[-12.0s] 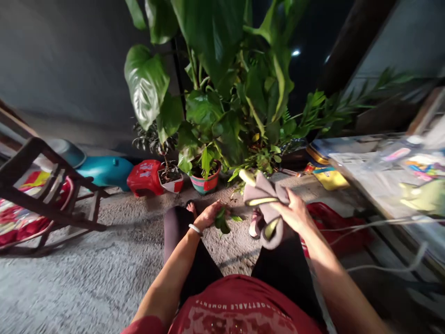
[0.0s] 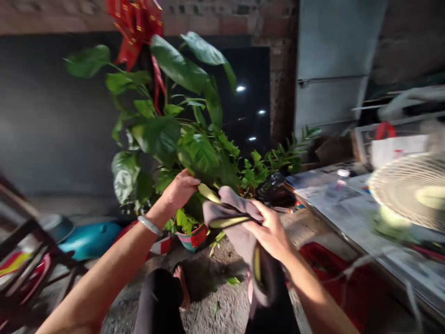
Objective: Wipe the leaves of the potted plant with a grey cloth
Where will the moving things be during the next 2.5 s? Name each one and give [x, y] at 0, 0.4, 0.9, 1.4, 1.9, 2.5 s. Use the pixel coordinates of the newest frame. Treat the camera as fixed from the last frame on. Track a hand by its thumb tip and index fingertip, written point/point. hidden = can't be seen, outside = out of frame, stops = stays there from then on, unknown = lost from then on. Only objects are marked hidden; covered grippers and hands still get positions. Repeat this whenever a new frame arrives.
grey cloth with yellow lining: [240, 227] [242, 236] [227, 236] [231, 206] [228, 196] [235, 197]
left hand: [198, 175]/[198, 167] [201, 171]/[197, 171] [192, 180]/[188, 185] [193, 181]/[189, 185] [195, 185]/[192, 189] [205, 189]/[202, 190]
right hand: [241, 218]/[236, 206] [255, 225]/[248, 209] [233, 220]/[226, 208] [235, 196]/[233, 190] [232, 193]/[231, 185] [240, 194]/[240, 186]

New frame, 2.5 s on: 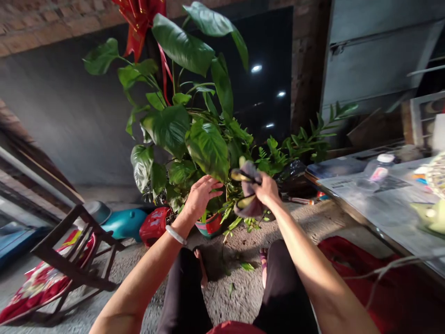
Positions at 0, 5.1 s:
grey cloth with yellow lining: [248, 188] [266, 269]
left hand: [215, 180]/[213, 180] [217, 226]/[216, 226]
right hand: [254, 185]/[254, 177] [268, 253]/[267, 248]

